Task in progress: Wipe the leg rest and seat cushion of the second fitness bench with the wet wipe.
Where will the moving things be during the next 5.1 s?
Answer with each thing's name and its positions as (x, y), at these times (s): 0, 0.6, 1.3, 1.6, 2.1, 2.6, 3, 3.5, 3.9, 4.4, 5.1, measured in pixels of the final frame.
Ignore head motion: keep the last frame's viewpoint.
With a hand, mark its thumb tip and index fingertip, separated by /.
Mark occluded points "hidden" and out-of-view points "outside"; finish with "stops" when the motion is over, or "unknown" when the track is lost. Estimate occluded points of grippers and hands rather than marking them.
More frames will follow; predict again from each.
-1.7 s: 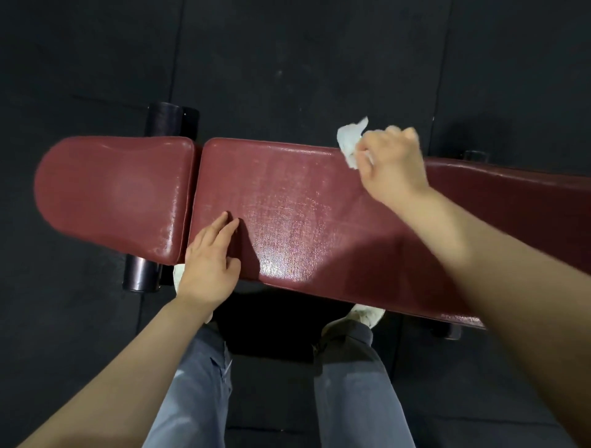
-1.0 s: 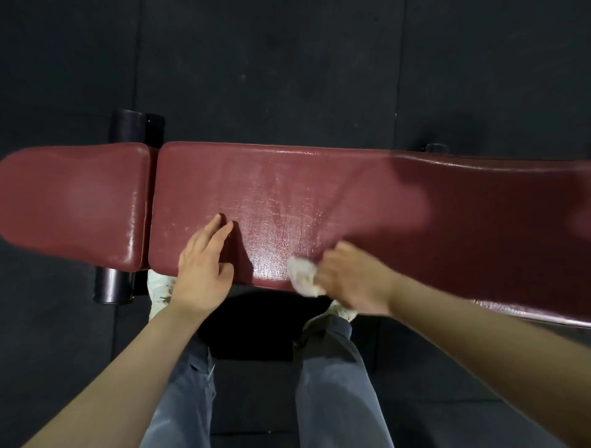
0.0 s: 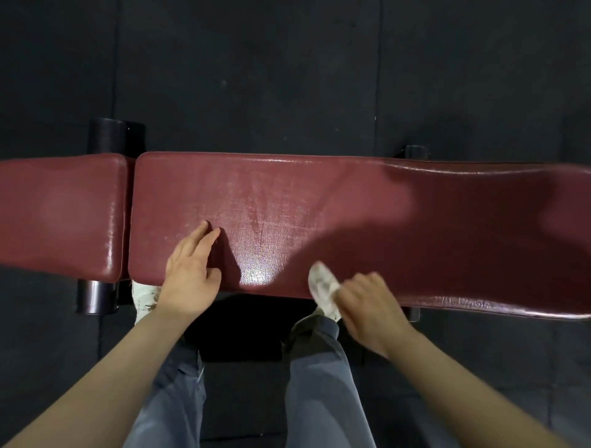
crumpled white wet wipe: (324, 287) (274, 270) (21, 251) outside (25, 270) (73, 226) (79, 155) (82, 165) (4, 162) (95, 161) (109, 155)
left hand: (209, 272)/(215, 229) (198, 265)/(211, 227) outside outside (4, 309)/(21, 285) outside outside outside outside outside outside
right hand: (350, 308)/(347, 307) (286, 275)/(287, 282) (51, 229)/(39, 249) outside/(0, 278) (48, 283)/(28, 279) (80, 231)/(83, 231) (84, 168)/(88, 168) (82, 168)/(96, 159) (7, 174)/(15, 170) (97, 166)/(104, 168) (109, 162)/(118, 167)

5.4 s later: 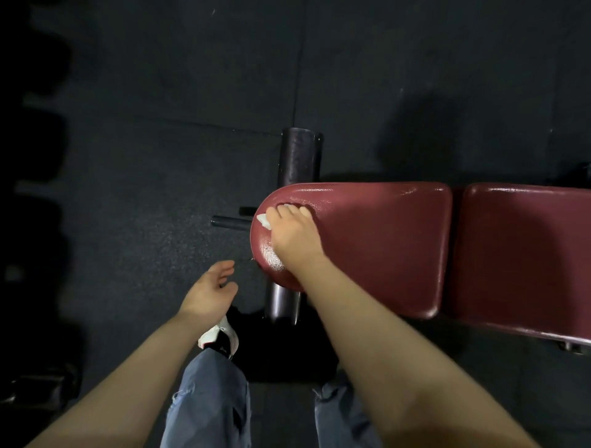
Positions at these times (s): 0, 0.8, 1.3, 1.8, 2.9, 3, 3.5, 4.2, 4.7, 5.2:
crumpled white wet wipe: (265, 221) (370, 223) (271, 233) (262, 249) (416, 263) (336, 259) (420, 285) (403, 319) (383, 318) (363, 316)
left hand: (230, 286)/(232, 264) (245, 275)/(245, 247) (231, 290)/(235, 266) (243, 285)/(244, 262) (251, 288)/(248, 249) (250, 289)/(249, 249) (251, 292)/(250, 249) (247, 294)/(249, 255) (244, 285)/(251, 257) (251, 298)/(255, 255)
right hand: (281, 231)/(276, 231) (389, 233)/(382, 232) (281, 247)/(272, 246) (276, 266)/(271, 265) (422, 280)/(419, 282) (344, 279)/(335, 276) (430, 303)/(429, 299) (426, 330)/(417, 321) (275, 284)/(275, 289) (382, 317)/(369, 311)

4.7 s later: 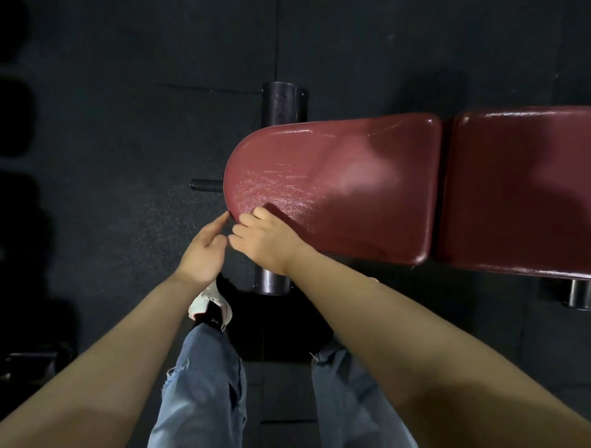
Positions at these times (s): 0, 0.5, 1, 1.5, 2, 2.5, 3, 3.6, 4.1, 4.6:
crumpled white wet wipe: (370, 265) (348, 264) (396, 259) (425, 161) (411, 111) (383, 141) (358, 205) (342, 144) (341, 250) (322, 169)
left hand: (220, 239)/(227, 212) (229, 253)/(230, 208) (237, 236)/(234, 206) (244, 235)/(230, 206) (238, 239)/(228, 208) (233, 241)/(230, 208) stops
right hand: (253, 236)/(253, 242) (368, 263)/(354, 260) (421, 255)/(417, 251) (436, 186)/(437, 190) (427, 115)/(428, 116) (407, 150)/(410, 156) (387, 202)/(388, 206) (368, 140)/(370, 146) (367, 257)/(359, 257) (339, 177)/(333, 180)

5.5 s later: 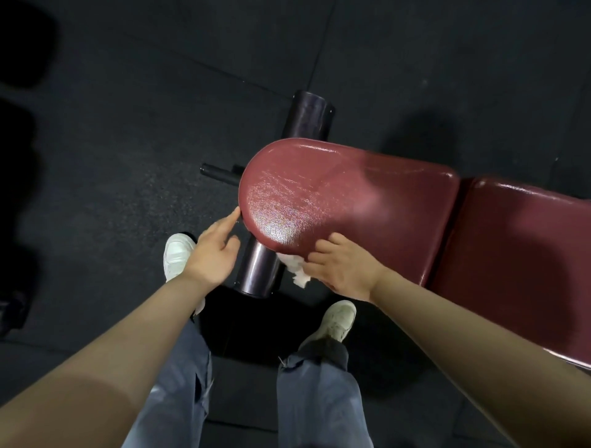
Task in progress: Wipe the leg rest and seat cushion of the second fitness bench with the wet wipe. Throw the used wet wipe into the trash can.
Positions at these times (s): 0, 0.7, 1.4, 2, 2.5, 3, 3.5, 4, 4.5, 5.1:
crumpled white wet wipe: (295, 269) (288, 261) (279, 226) (256, 209) (249, 217) (315, 275) (372, 292) (377, 227) (434, 249) (487, 382)
left hand: (232, 237)/(237, 206) (232, 237)/(237, 208) (221, 227)/(228, 202) (208, 229)/(211, 205) (193, 232)/(192, 202) (236, 244)/(244, 206) (302, 279)/(318, 237) outside unknown
right hand: (323, 270)/(318, 271) (305, 261)/(294, 260) (288, 208)/(282, 212) (242, 189)/(245, 198) (237, 211)/(223, 200) (338, 282)/(341, 287) (449, 345)/(449, 348) outside unknown

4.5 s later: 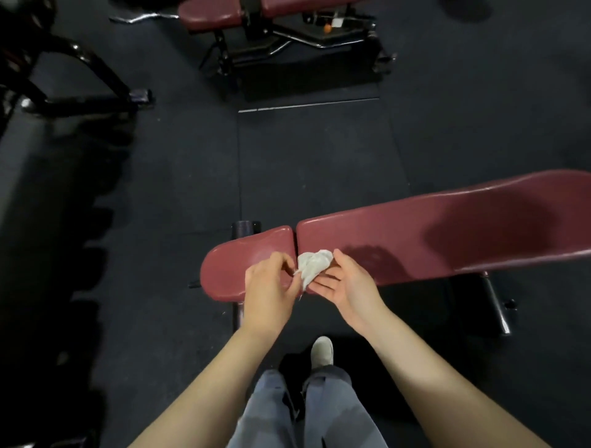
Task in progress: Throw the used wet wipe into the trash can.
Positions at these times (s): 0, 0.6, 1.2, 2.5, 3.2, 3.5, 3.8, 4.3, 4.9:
crumpled white wet wipe: (314, 265) (389, 329) outside outside outside stops
left hand: (301, 274)/(297, 273) (376, 386)/(410, 384) outside outside outside outside outside outside outside
right hand: (332, 254)/(316, 259) (441, 415)/(449, 415) outside outside outside outside outside outside outside

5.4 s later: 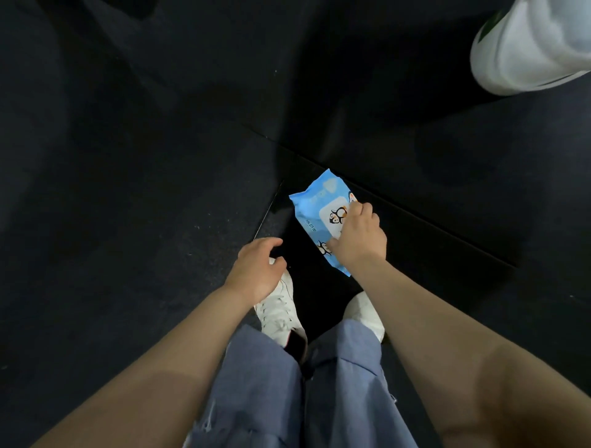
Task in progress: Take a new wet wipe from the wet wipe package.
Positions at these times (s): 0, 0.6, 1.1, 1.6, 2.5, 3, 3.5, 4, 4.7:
blue wet wipe package with penguin print: (331, 220) outside hidden hidden hidden hidden hidden hidden hidden
left hand: (280, 257)/(280, 237) outside/(517, 340) unknown
right hand: (329, 240)/(354, 209) outside unknown

